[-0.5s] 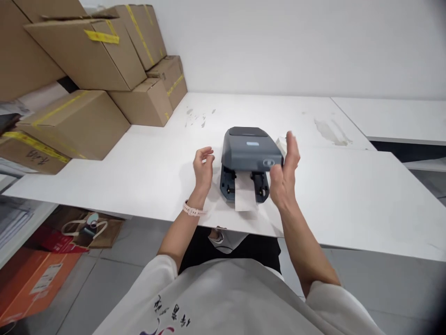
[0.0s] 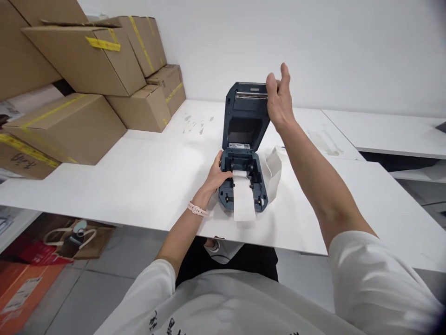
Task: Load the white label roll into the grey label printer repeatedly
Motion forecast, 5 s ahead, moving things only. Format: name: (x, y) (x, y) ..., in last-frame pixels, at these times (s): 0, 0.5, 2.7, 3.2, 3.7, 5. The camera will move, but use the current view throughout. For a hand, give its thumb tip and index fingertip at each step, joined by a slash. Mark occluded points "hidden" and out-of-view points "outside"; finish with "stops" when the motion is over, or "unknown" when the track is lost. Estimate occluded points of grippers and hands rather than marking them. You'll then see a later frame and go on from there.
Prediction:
grey label printer: (242, 158) (242, 157) (241, 157) (239, 157) (241, 155) (244, 177)
wide white label roll: (277, 158) (277, 158) (238, 170) (240, 170) (239, 169) (246, 221)
narrow white label roll: (240, 176) (239, 176) (291, 184) stops
left hand: (233, 173)/(222, 150) (228, 174)/(220, 148) (229, 175)/(220, 151) (228, 174)/(226, 153) (234, 176)/(223, 153) (237, 186)/(230, 169)
right hand: (269, 79)/(278, 58) (240, 174)/(232, 173) (239, 182)/(231, 169) (237, 208)/(230, 191) (243, 207)/(234, 189) (259, 186)/(257, 173)

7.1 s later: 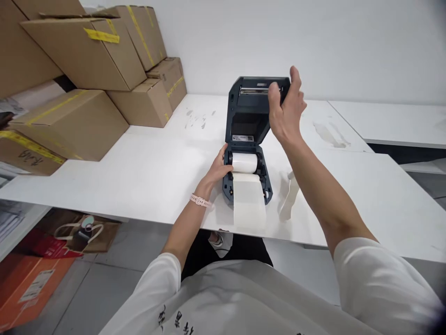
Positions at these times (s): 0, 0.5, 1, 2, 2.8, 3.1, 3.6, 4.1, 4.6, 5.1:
grey label printer: (246, 151) (246, 147) (246, 151) (245, 150) (244, 150) (244, 151) (246, 152) (248, 168) stops
wide white label roll: (245, 163) (242, 163) (290, 142) (281, 148) stops
narrow white label roll: (292, 182) (292, 182) (292, 182) (246, 162) (242, 169) (243, 170) (243, 170) (243, 170) (243, 170) (249, 209)
left hand: (233, 168)/(227, 143) (232, 169)/(223, 143) (231, 170)/(223, 145) (233, 169)/(225, 146) (237, 166)/(226, 146) (239, 163)/(225, 145) (221, 147)/(229, 146) (238, 172)/(224, 157) (230, 182)/(224, 179) (245, 204)/(240, 222)
right hand: (270, 89)/(287, 59) (238, 173)/(231, 152) (285, 148)/(283, 130) (247, 164)/(238, 157) (243, 193)/(236, 184) (258, 183)/(253, 173) (313, 78)/(278, 82) (261, 178)/(270, 160) (261, 178)/(266, 160) (256, 174)/(270, 155)

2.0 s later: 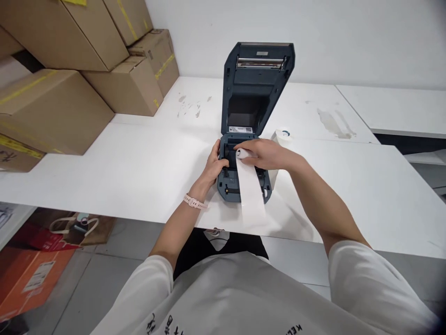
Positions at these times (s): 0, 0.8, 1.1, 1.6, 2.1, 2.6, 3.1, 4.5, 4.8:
grey label printer: (242, 142) (241, 143) (242, 144) (243, 146) (245, 164) (245, 164) (245, 164) (245, 142) (244, 141)
narrow white label roll: (244, 156) (238, 165) (240, 166) (240, 166) (240, 166) (240, 166) (245, 209) (241, 165) (240, 165)
left hand: (229, 165)/(221, 138) (234, 161)/(221, 138) (236, 159)/(221, 136) (216, 141)/(225, 138) (234, 170)/(218, 151) (225, 182)/(219, 177) (242, 205)/(236, 224) (233, 162)/(221, 135) (228, 163)/(218, 135)
right hand: (244, 159)/(234, 151) (239, 193)/(232, 182) (256, 183)/(251, 171) (331, 51)/(285, 59) (260, 176)/(270, 155) (259, 176)/(266, 155) (255, 171)/(270, 148) (252, 134)/(242, 129) (244, 164)/(231, 160)

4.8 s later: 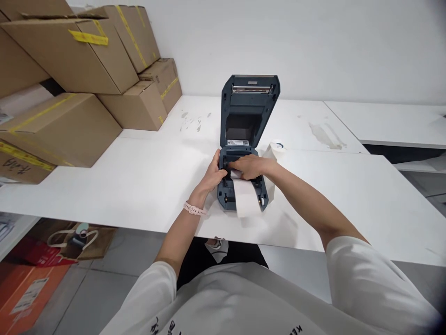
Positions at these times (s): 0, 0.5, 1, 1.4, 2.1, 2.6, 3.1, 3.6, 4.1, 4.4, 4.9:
wide white label roll: (276, 151) (276, 151) (276, 151) (278, 150) (239, 165) stops
narrow white label roll: (238, 175) (301, 183) (294, 176) stops
right hand: (242, 174)/(230, 171) (298, 188)/(293, 181) (302, 176)/(299, 164) (277, 157)/(276, 142) (235, 178)/(230, 161) (236, 192)/(230, 180) (230, 206)/(229, 184) (227, 212)/(229, 184) stops

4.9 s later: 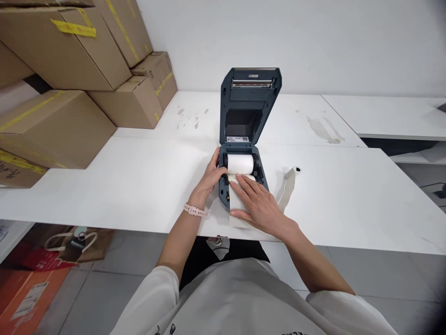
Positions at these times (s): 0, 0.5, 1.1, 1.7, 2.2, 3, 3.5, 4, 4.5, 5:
grey label printer: (241, 148) (242, 147) (243, 152) (244, 174) (245, 175) (246, 175) (245, 175) (248, 172) (245, 153) (242, 151)
wide white label roll: (240, 164) (240, 164) (241, 166) (248, 221) (248, 221) (249, 220) (247, 219) (247, 219) (247, 219) (242, 164)
left hand: (227, 171)/(221, 145) (240, 204)/(249, 190) (243, 218)/(251, 207) (237, 181)/(225, 165) (240, 184)/(233, 171) (245, 218)/(236, 229) (212, 204)/(220, 209) (216, 182)/(217, 167) (226, 167)/(220, 150) (224, 171)/(221, 155)
right hand: (230, 212)/(229, 181) (241, 214)/(234, 191) (298, 66)/(258, 98) (259, 182)/(259, 160) (259, 185)/(262, 166) (249, 178)/(267, 149) (277, 176)/(276, 159) (282, 184)/(274, 163) (276, 97)/(284, 76) (238, 159)/(231, 139)

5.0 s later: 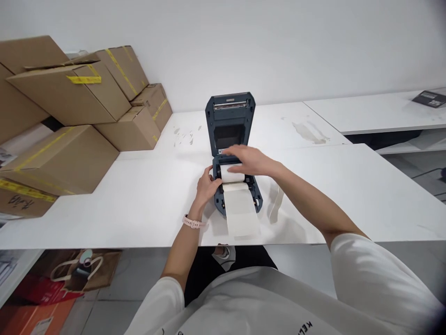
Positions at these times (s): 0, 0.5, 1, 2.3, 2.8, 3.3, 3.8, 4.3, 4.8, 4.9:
wide white label roll: (232, 173) (233, 173) (278, 141) (264, 157) stops
narrow white label roll: (276, 191) (276, 191) (276, 191) (283, 175) (239, 170) (227, 179) (226, 180) (229, 179) stops
right hand: (228, 169)/(221, 153) (235, 184)/(218, 163) (277, 148)/(274, 128) (284, 184)/(277, 171) (243, 176)/(233, 167) (235, 194)/(229, 189) (234, 213)/(225, 197) (234, 214)/(226, 198) (235, 219)/(227, 199) (236, 220)/(227, 199)

